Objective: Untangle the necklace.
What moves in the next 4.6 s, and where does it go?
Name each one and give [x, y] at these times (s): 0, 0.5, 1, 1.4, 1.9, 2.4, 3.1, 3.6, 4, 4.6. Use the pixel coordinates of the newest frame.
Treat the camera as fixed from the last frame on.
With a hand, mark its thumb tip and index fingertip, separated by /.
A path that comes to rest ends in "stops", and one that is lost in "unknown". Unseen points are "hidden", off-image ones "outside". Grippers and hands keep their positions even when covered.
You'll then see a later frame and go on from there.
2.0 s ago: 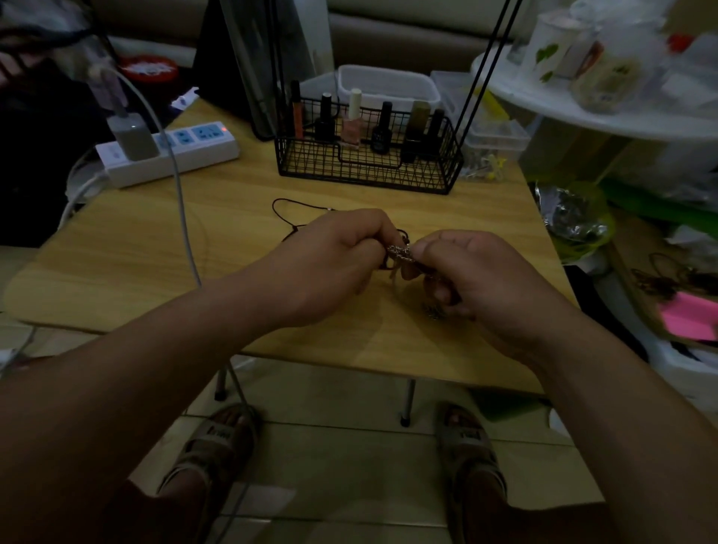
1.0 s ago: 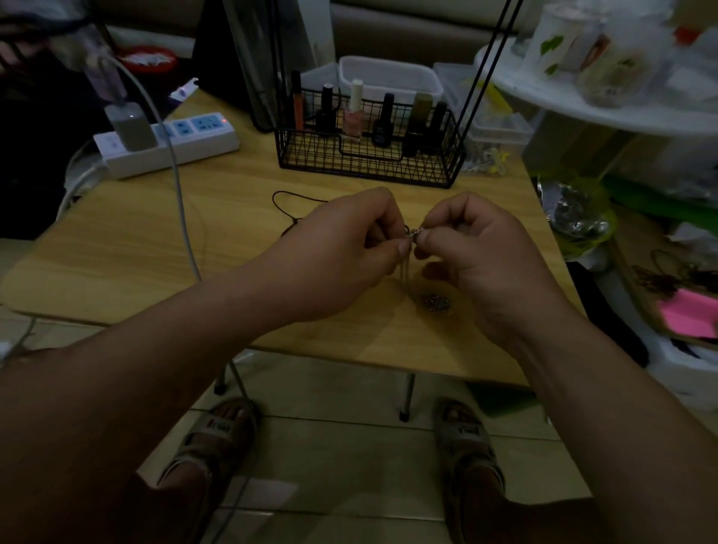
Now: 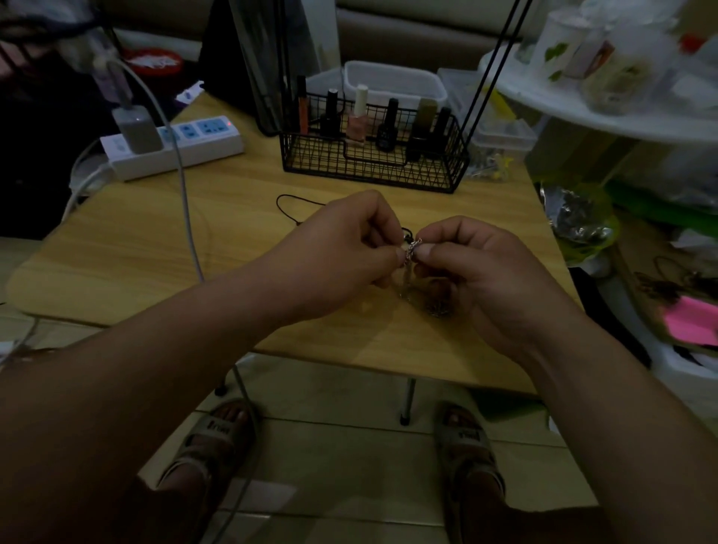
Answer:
silver chain necklace with brown oval pendant: [412, 252] [405, 260] [409, 262] [408, 248] [428, 242] [444, 220] [443, 250] [435, 233] [427, 230] [424, 234]
left hand: [401, 254]/[398, 245] [398, 257]/[397, 258] [402, 261]/[398, 259] [388, 238]/[384, 244] [384, 242]/[380, 245] [376, 229]/[379, 234] [431, 254]/[412, 261] [400, 241]/[395, 257] [383, 227]/[385, 245] [375, 229]/[384, 247]
right hand: [417, 253]/[414, 243] [411, 269]/[410, 247] [419, 260]/[406, 265] [417, 258]/[424, 263] [450, 220]/[457, 230] [482, 183]/[482, 212] [452, 200]/[444, 223] [461, 207]/[447, 222] [464, 205]/[451, 234] [453, 212]/[464, 244]

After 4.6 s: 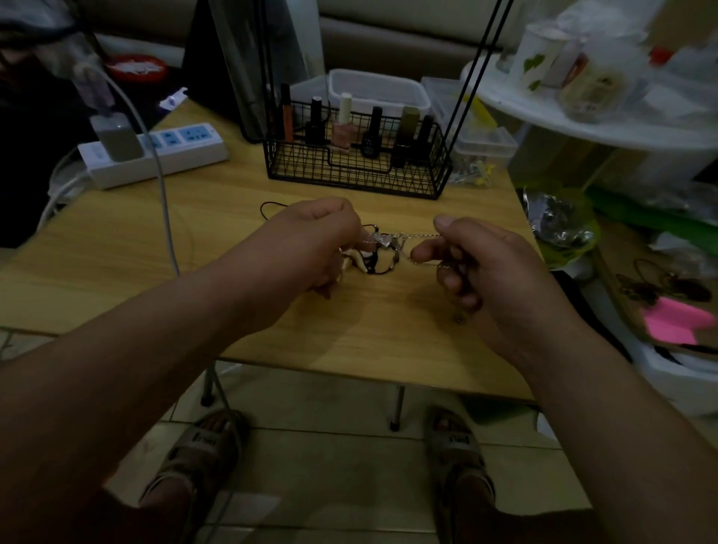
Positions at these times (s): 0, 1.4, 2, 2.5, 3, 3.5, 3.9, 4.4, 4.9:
silver chain necklace with brown oval pendant: [406, 241] [390, 244] [393, 240] [389, 243] [414, 251] [420, 271] [404, 264] [412, 279] [419, 258]
left hand: [358, 236]/[367, 254] [386, 239]/[402, 239] [387, 239]/[399, 245] [372, 234]/[388, 252] [373, 211]/[388, 270] [395, 236]/[341, 264] [349, 239]/[314, 237] [355, 234]/[332, 225] [381, 255]/[384, 274]
right hand: [434, 219]/[444, 251] [386, 262]/[404, 263] [392, 252]/[408, 244] [408, 245]/[407, 253] [460, 191]/[436, 249] [441, 211]/[421, 244] [439, 223]/[425, 258] [434, 234]/[405, 290] [426, 267]/[398, 270]

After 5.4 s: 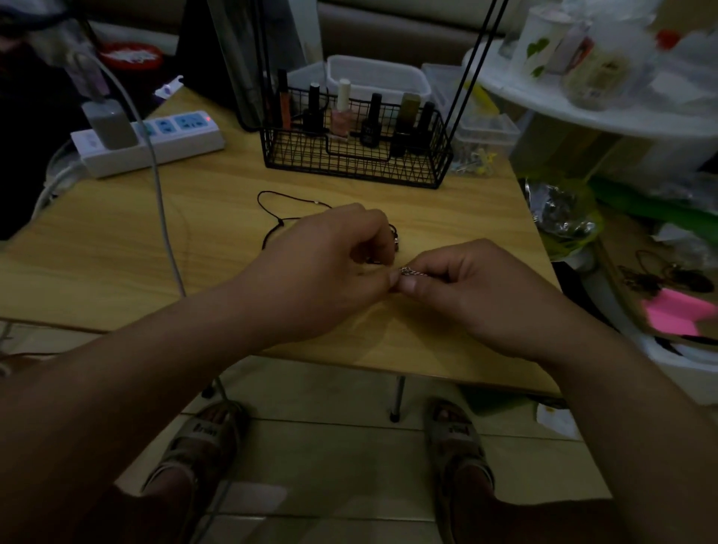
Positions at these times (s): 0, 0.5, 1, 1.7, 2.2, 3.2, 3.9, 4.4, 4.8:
silver chain necklace with brown oval pendant: [405, 271] [393, 268] [391, 255] [382, 269] [388, 275] [406, 255] [394, 277] [397, 273] [396, 281]
left hand: [401, 278]/[393, 263] [388, 256]/[385, 263] [380, 245]/[381, 250] [387, 247]/[389, 259] [392, 261]/[393, 264] [398, 253]/[396, 257] [386, 271]/[385, 270] [392, 267]/[389, 270] [391, 275]/[384, 278]
right hand: [402, 279]/[388, 293] [405, 267]/[392, 287] [444, 230]/[417, 246] [407, 257]/[408, 258] [402, 257]/[397, 266] [419, 248]/[410, 251] [399, 268]/[397, 272] [404, 263]/[401, 267] [399, 273]/[397, 276]

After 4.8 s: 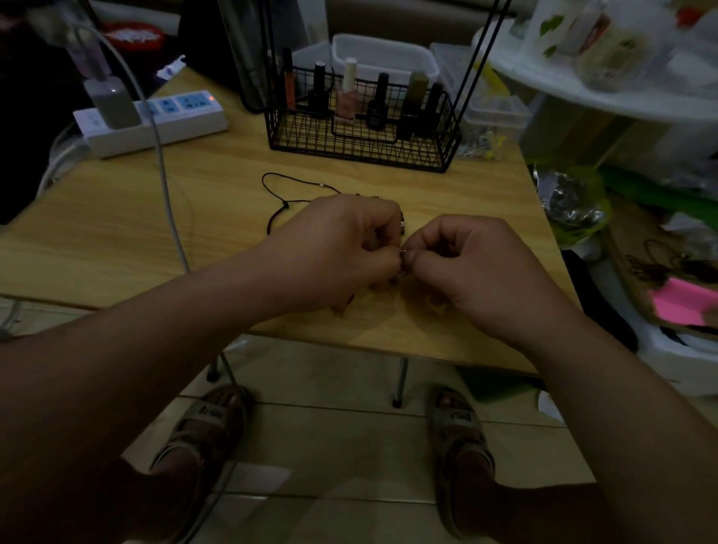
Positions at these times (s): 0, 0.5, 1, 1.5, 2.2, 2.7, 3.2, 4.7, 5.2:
silver chain necklace with brown oval pendant: [403, 264] [406, 261] [409, 263] [410, 252] [430, 212] [438, 222] [435, 226] [392, 161] [412, 169]
left hand: [397, 257]/[390, 260] [398, 257]/[396, 254] [401, 264]/[397, 262] [401, 245]/[399, 240] [404, 252]/[397, 253] [398, 230]/[401, 253] [403, 258]/[394, 248] [310, 140]/[276, 159] [307, 160]/[275, 175]
right hand: [405, 255]/[404, 258] [412, 252]/[407, 265] [411, 257]/[417, 254] [424, 232]/[416, 248] [485, 182]/[478, 195] [474, 181]/[479, 198] [465, 197]/[469, 193] [496, 197]/[489, 194] [534, 187]/[534, 195]

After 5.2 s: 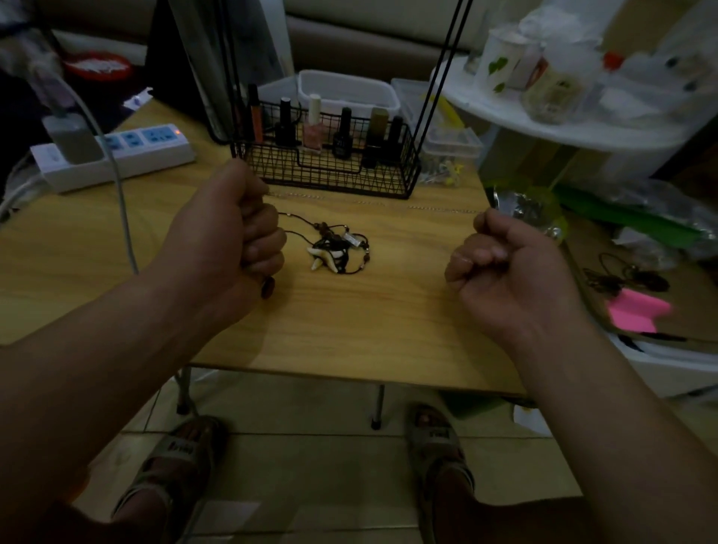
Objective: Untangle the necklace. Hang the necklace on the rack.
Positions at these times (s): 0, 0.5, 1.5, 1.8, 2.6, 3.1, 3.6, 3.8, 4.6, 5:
silver chain necklace with brown oval pendant: [370, 202] [397, 255] [357, 187] [353, 194] [368, 226] [303, 245] [353, 222] [353, 219] [339, 216] [339, 216]
white starfish pendant necklace: [323, 258] [323, 258] [323, 258] [323, 258] [332, 248] [331, 270] stops
black beaded cord jewelry bundle: [340, 248] [340, 248] [340, 248] [340, 248] [339, 265] [337, 288] [337, 288] [337, 288] [337, 288] [332, 295]
left hand: [269, 196]/[236, 212] [310, 241]/[317, 272] [248, 127]/[253, 143] [242, 140]/[249, 152] [324, 251]/[343, 221] [262, 152]/[248, 149] [226, 181]/[231, 187] [225, 187]/[235, 180] [285, 232]/[298, 221] [319, 273]/[324, 243]
right hand: [484, 215]/[484, 223] [534, 193]/[526, 206] [489, 187]/[475, 180] [494, 213]/[481, 207] [359, 258]/[334, 218] [453, 184]/[433, 188] [455, 205]/[450, 202] [456, 223]/[456, 211] [388, 256]/[380, 246] [328, 280]/[339, 262]

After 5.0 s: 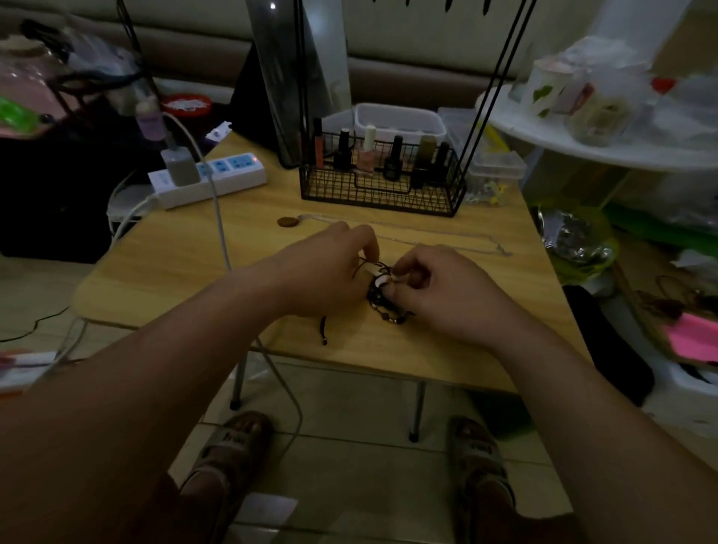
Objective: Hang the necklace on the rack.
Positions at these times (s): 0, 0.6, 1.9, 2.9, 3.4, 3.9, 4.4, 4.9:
white starfish pendant necklace: [384, 279] [418, 237] [420, 273] [478, 173] [580, 103] [486, 208] [515, 193] [454, 201]
black beaded cord jewelry bundle: [384, 301] [396, 289] [382, 285] [404, 278] [384, 262] [376, 247] [364, 268] [377, 287]
left hand: [374, 280]/[378, 254] [386, 265]/[386, 239] [355, 238]/[386, 231] [417, 293]/[410, 277] [396, 274]/[397, 249] [369, 225]/[373, 241] [359, 235]/[360, 237] [381, 280]/[386, 277]
right hand: [382, 287]/[392, 271] [431, 239]/[415, 238] [423, 265]/[418, 240] [480, 182]/[461, 189] [573, 117]/[557, 118] [471, 221]/[468, 233] [520, 195]/[496, 216] [461, 203]/[442, 222]

